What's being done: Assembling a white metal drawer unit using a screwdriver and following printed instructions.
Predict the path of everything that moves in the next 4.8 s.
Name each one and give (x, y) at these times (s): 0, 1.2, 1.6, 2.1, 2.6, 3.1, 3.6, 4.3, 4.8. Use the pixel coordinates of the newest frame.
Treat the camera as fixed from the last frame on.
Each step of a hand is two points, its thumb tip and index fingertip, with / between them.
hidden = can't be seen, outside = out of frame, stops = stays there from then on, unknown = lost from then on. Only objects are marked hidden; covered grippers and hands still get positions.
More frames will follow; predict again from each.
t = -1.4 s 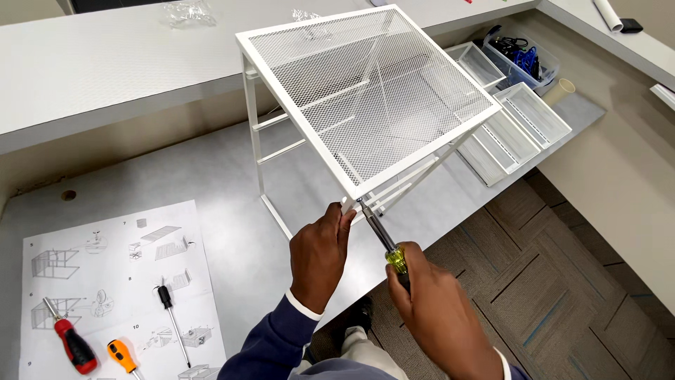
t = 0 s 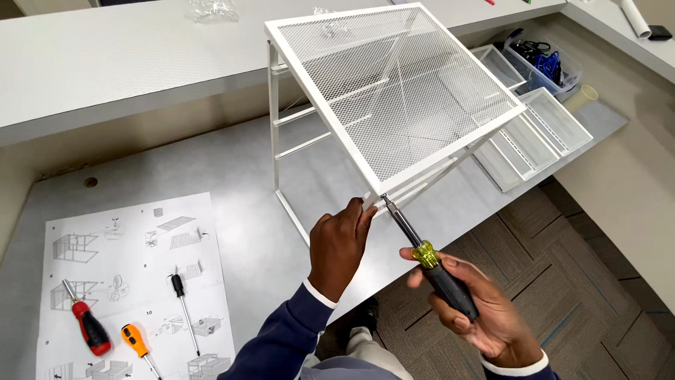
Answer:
left hand: (372, 210)/(360, 218) (378, 206)/(378, 174) stops
right hand: (444, 263)/(404, 255) (441, 274)/(403, 281) (424, 288)/(419, 273) (436, 278)/(415, 273) (457, 277)/(427, 261) (459, 266)/(435, 260) (436, 283)/(453, 237) (434, 282)/(431, 258) (433, 288)/(428, 254)

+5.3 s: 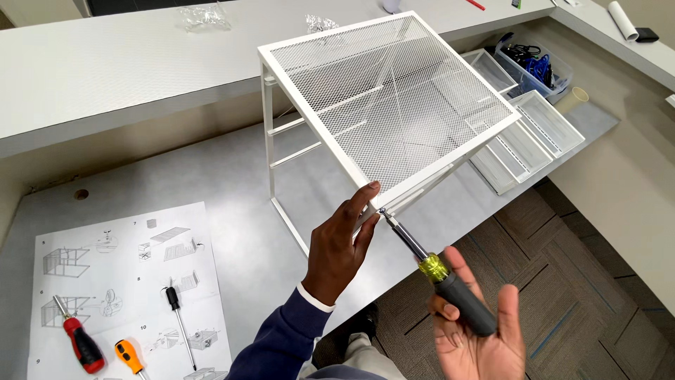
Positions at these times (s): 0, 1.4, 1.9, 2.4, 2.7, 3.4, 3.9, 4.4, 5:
screwdriver with black and yellow-green handle: (435, 269) (433, 267) (425, 277) (426, 278) (422, 281) (409, 279) (414, 284) (414, 280) (414, 279)
right hand: (512, 289)/(451, 253) (442, 298)/(448, 273) (475, 281)/(420, 275) (425, 307)/(446, 274) (443, 298)/(430, 286) (439, 290)/(412, 281) (429, 307)/(416, 278) (434, 300)/(416, 283) (445, 288)/(400, 290)

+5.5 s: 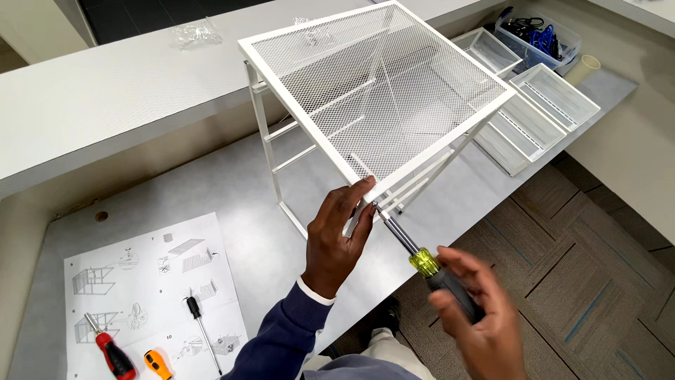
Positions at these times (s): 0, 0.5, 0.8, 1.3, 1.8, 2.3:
screwdriver with black and yellow-green handle: (425, 263) (421, 262) (419, 268) (421, 260) (416, 260) (384, 299)
small silver screw: (374, 205) hidden hidden hidden (363, 207) (266, 321)
left hand: (370, 206)/(369, 183) (363, 199)/(374, 187) (369, 202)/(377, 198) (368, 200)/(372, 195) (364, 211)/(367, 211) (274, 306)/(274, 310)
right hand: (435, 294)/(445, 258) (419, 290)/(440, 263) (420, 288)/(437, 270) (424, 283)/(438, 264) (427, 279)/(429, 259) (398, 310)/(393, 292)

